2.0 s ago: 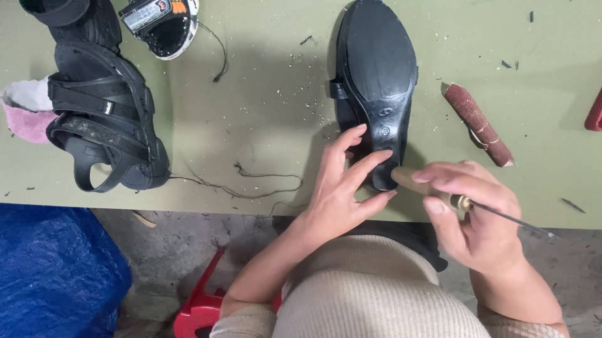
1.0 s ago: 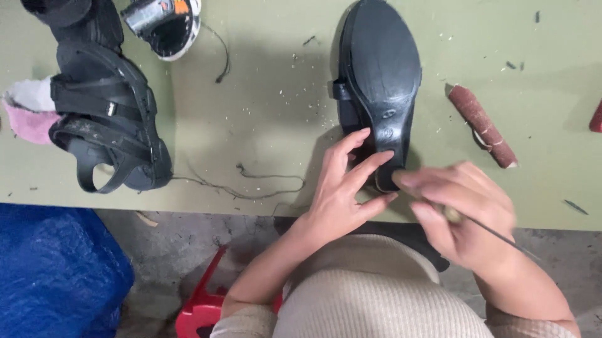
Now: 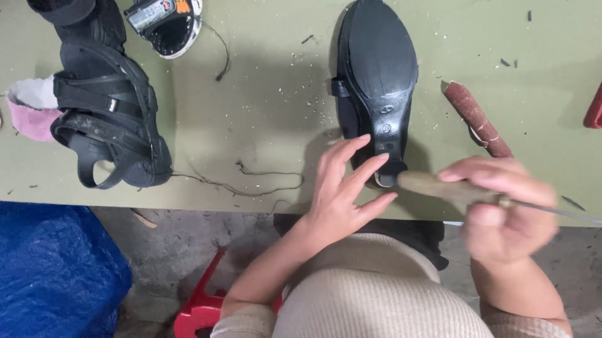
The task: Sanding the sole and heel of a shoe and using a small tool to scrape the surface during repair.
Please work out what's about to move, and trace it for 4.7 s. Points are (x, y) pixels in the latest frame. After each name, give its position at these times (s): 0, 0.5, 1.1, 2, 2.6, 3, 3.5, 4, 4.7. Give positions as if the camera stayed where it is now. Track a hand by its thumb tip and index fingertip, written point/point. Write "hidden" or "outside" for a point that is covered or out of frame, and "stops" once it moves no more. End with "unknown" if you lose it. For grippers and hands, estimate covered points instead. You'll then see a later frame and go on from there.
wooden-handled awl: (497, 199) (489, 196) (498, 217) (477, 234) (451, 224) (434, 207) (434, 208) (436, 210) (437, 200)
right hand: (481, 209)/(472, 176) (490, 212)/(479, 175) (499, 231)/(501, 196) (444, 227)/(447, 196) (415, 212)/(423, 186) (412, 205)/(417, 179) (415, 212)/(418, 183) (414, 211)/(420, 185) (408, 201)/(418, 173)

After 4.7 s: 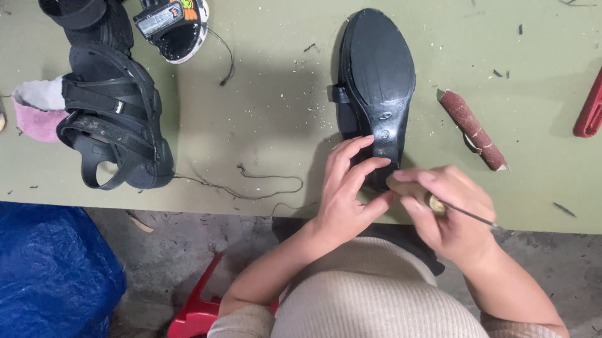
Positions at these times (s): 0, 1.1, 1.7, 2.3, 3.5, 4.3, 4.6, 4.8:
wooden-handled awl: (434, 202) (530, 119) (523, 69) (518, 59) (505, 85) (448, 114) (435, 91) (484, 26)
left hand: (393, 188)/(387, 160) (386, 113)/(385, 82) (387, 89)/(384, 72) (360, 55)/(361, 76) (366, 87)/(373, 65) (337, 83)/(348, 31) (350, 81)/(355, 43) (378, 109)/(378, 79)
right hand: (406, 202)/(415, 175) (520, 122)/(534, 98) (509, 71)/(519, 48) (505, 61)/(525, 20) (502, 87)/(510, 70) (431, 118)/(420, 96) (422, 90)/(418, 73) (472, 28)/(497, 1)

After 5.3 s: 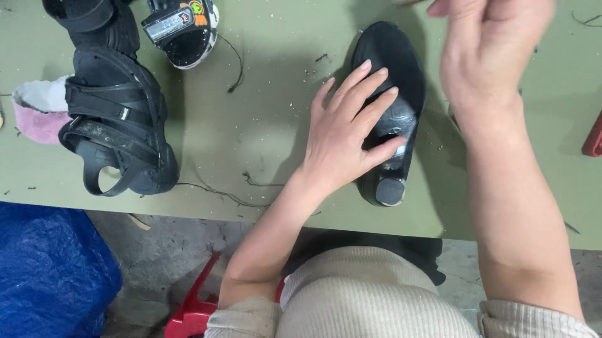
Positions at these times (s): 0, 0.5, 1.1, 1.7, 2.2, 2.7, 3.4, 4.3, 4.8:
wooden-handled awl: (513, 54) (509, 53) (519, 139) (451, 152) (466, 127) (475, 120) (533, 164) (535, 177) (533, 174)
left hand: (403, 138)/(394, 94) (399, 135)/(395, 94) (399, 133)/(396, 97) (371, 139)/(383, 117) (359, 136)/(378, 118) (352, 145)/(380, 122) (405, 212)/(396, 180) (405, 200)/(405, 186) (415, 206)/(412, 189)

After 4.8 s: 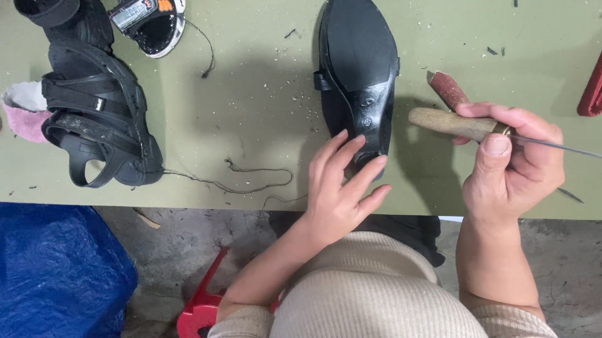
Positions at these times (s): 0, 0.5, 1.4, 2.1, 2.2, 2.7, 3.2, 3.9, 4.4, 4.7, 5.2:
black heeled shoe: (358, 86) (356, 86) (327, 82) (323, 79) (324, 79) (330, 74) (327, 71) (322, 75) (326, 67) (327, 68) (325, 73)
wooden-handled awl: (495, 131) (473, 123) (451, 67) outside outside (386, 2) (365, 56) outside outside outside (373, 34)
left hand: (388, 179)/(382, 161) (379, 171)/(380, 159) (310, 165)/(307, 149) (305, 164)/(301, 147) (306, 164)/(302, 147) (326, 162)/(335, 146) (328, 165)/(334, 144) (327, 167)/(331, 145) (330, 165)/(333, 144) (331, 167)/(332, 145) (332, 167)/(329, 148)
right hand: (499, 138)/(498, 115) (475, 128)/(475, 106) (446, 72)/(462, 48) outside outside outside (343, 60)/(351, 40) outside outside outside (354, 46)/(364, 9)

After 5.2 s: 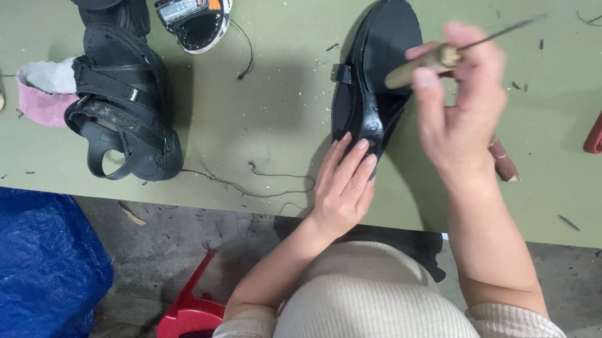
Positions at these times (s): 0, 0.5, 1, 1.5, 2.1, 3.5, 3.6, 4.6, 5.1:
black heeled shoe: (376, 86) (375, 90) (375, 88) (379, 81) (385, 83) (383, 92) (383, 91) (387, 94) (389, 94)
wooden-handled awl: (444, 56) (428, 61) (394, 10) (418, 41) (447, 80) outside outside (466, 92) (503, 106)
left hand: (370, 177)/(372, 159) (371, 174)/(375, 160) (369, 169)/(373, 157) (372, 167)/(375, 162) (381, 176)/(384, 175) (385, 171)/(389, 178) (386, 170)/(389, 177) (384, 176)/(392, 180) (382, 185)/(387, 183)
right hand: (420, 65)/(441, 33) (404, 68)/(415, 44) outside/(408, 9) unknown

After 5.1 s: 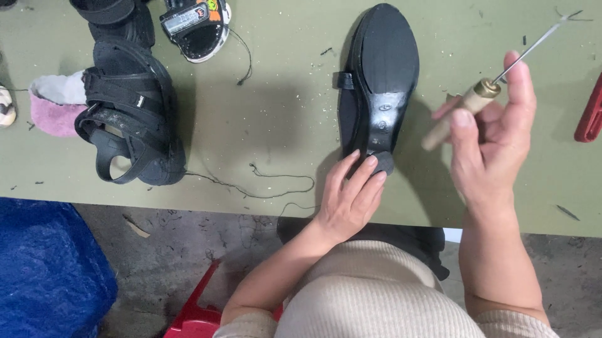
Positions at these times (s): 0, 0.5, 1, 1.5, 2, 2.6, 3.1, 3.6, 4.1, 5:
wooden-handled awl: (483, 92) (436, 148) (430, 159) (425, 138) (450, 97) (447, 48) (450, 62) (450, 109) (454, 84) (397, 26)
left hand: (377, 178)/(381, 174) (380, 183)/(379, 173) (393, 171)/(386, 149) (390, 172)/(384, 146) (387, 103)/(398, 78) (395, 83)/(391, 63) (390, 86)/(390, 64) (391, 88)/(390, 66) (351, 108)/(369, 82) (342, 122)/(374, 92)
right hand: (459, 108)/(506, 60) (435, 165)/(438, 133) (432, 175)/(431, 143) (425, 155)/(424, 121) (449, 119)/(456, 84) (457, 59)/(451, 42) (462, 69)/(452, 55) (459, 116)/(452, 104) (459, 90)/(459, 76) outside

